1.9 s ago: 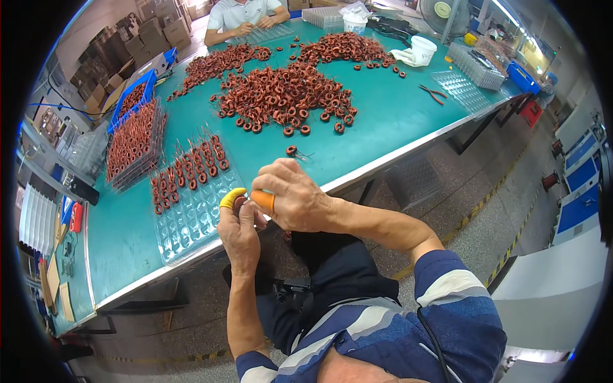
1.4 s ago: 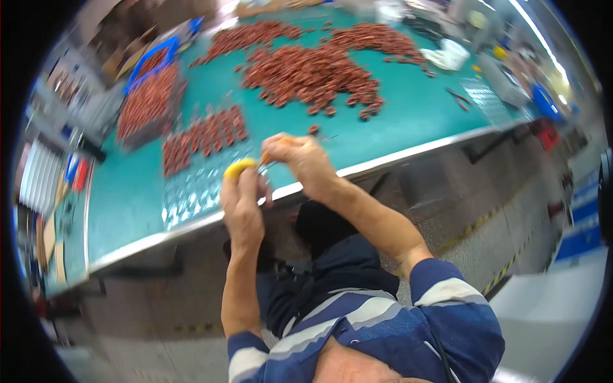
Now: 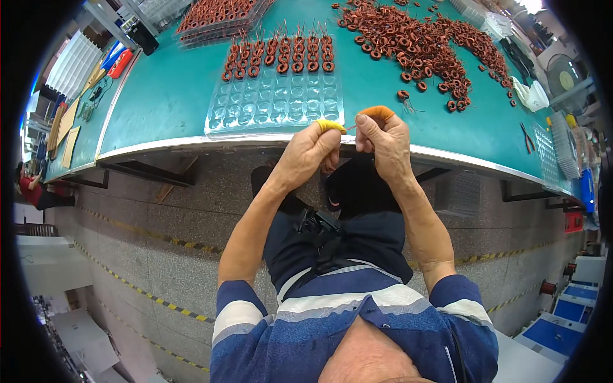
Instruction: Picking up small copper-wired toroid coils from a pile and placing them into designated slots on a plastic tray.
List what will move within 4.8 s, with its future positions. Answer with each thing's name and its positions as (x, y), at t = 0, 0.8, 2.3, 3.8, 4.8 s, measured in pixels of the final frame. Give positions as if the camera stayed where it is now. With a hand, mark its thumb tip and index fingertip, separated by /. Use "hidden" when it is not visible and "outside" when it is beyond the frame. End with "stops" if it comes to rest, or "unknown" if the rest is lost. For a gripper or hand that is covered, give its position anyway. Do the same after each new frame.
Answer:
copper toroid coil: (334, 133) (338, 152) (335, 140) (328, 142) hidden
left hand: (336, 130)/(342, 134) (347, 154)/(353, 149) (336, 140)/(342, 124) (323, 142)/(334, 142) (248, 180)/(254, 174)
right hand: (359, 116)/(357, 117) (360, 140)/(365, 141) (359, 137)/(353, 142) (348, 147)/(354, 123) (260, 57)/(260, 52)

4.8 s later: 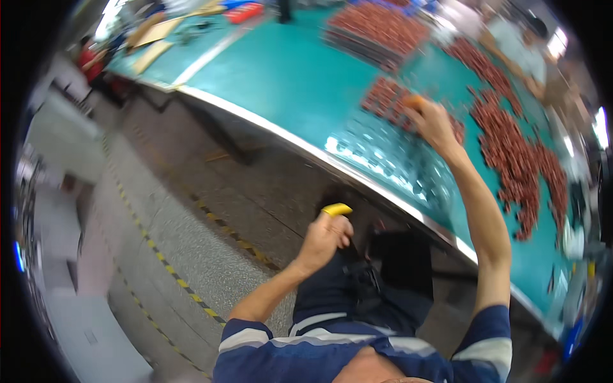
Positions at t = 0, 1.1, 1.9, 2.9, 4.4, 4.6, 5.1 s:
copper toroid coil: hidden (511, 226) (474, 265) (478, 275) (438, 263) (442, 267) (436, 247)
left hand: (342, 218)/(346, 213) (384, 260)/(386, 257) (456, 251)/(462, 244) (458, 262)/(460, 260) (434, 257)/(432, 254) (434, 260)/(437, 258) (431, 242)/(431, 240)
right hand: (407, 110)/(407, 103) (499, 220)/(506, 211) (478, 255)/(467, 247) (483, 266)/(478, 264) (453, 249)/(443, 246) (452, 257)/(448, 250) (449, 249)/(443, 248)

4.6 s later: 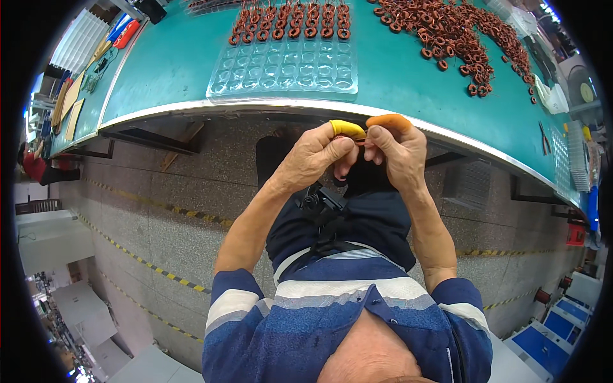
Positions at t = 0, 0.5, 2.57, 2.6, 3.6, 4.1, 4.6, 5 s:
copper toroid coil: (347, 140) (337, 123) (318, 142) (318, 143) (228, 83) (223, 39) (222, 47) (222, 47)
left hand: (350, 139)/(360, 138) (342, 124)/(348, 123) (321, 138)/(332, 139) (321, 138)/(333, 139) (256, 116)/(261, 102) (280, 149)/(285, 141) (225, 99)/(225, 90) (226, 53)/(214, 50)
right hand: (374, 128)/(368, 123) (369, 122)/(366, 125) (352, 123)/(351, 110) (350, 124)/(351, 109) (257, 54)/(261, 50) (239, 26)/(246, 16) (255, 17)/(256, 15) (400, 26)/(400, 22)

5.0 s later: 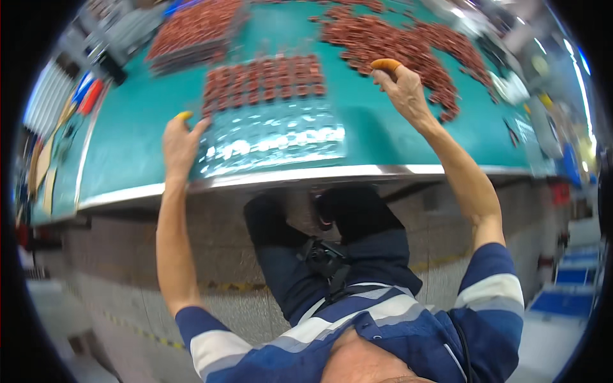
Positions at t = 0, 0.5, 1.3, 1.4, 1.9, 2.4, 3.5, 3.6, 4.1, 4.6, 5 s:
copper toroid coil: hidden hidden (391, 137) (375, 153) hidden hidden (330, 180) (337, 182) (336, 185) (334, 194) (328, 196)
left hand: (208, 117)/(193, 113) (204, 118)/(201, 112) (354, 156)/(363, 148) (364, 158)/(374, 148) (360, 175)/(365, 168) (377, 189)/(378, 177) (347, 192)/(344, 170) (351, 193)/(348, 173) (349, 195)/(346, 179) (340, 196)/(343, 191) (341, 199)/(345, 188)
right hand: (381, 72)/(379, 67) (432, 119)/(438, 103) (395, 148)/(392, 132) (380, 164)/(382, 145) (400, 151)/(381, 149) (389, 163)/(380, 163) (362, 187)/(349, 177) (359, 188)/(346, 185) (373, 168)/(360, 176) (367, 178)/(359, 178) (366, 186)/(362, 181)

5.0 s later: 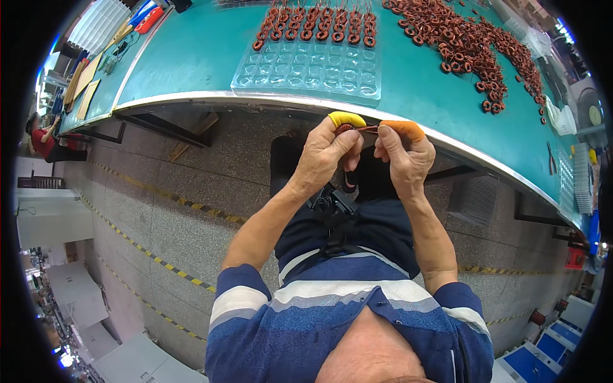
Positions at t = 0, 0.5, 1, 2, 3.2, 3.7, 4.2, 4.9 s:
copper toroid coil: (346, 130) (364, 131) (365, 129) (358, 128) (274, 45) stops
left hand: (356, 132)/(363, 127) (370, 135)/(364, 120) (376, 143)/(369, 132) (359, 126)/(369, 124) (261, 183)/(264, 179) (297, 218)/(300, 216) (265, 250)/(270, 248) (281, 185)/(286, 186)
right hand: (384, 127)/(382, 124) (387, 126)/(378, 133) (388, 132)/(385, 137) (378, 122)/(376, 116) (309, 19)/(315, 11) (423, 220)/(421, 219) (407, 240)/(404, 239) (422, 223)/(421, 227)

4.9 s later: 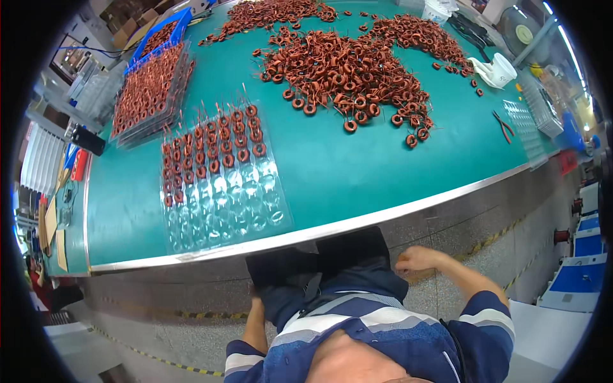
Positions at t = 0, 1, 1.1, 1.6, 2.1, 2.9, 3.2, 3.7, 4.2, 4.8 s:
copper toroid coil: hidden (369, 35) (364, 52) (277, 218) (283, 236) (271, 237) (266, 234) (276, 232) (267, 242) (278, 250)
left hand: (262, 276)/(266, 275) (263, 306)/(264, 305) (254, 301)/(255, 297) (291, 224)/(275, 201) (292, 241)/(284, 221) (278, 238)/(279, 227) (274, 237)/(273, 223) (283, 238)/(278, 220) (271, 243)/(280, 235) (281, 250)/(291, 237)
right hand: (397, 268)/(400, 268) (365, 27)/(364, 27) (359, 38)/(356, 44) (293, 192)/(294, 207) (284, 213)/(286, 204) (294, 208)/(295, 212) (289, 206)/(289, 210) (302, 217)/(298, 214) (301, 204)/(294, 208) (302, 233)/(302, 227)

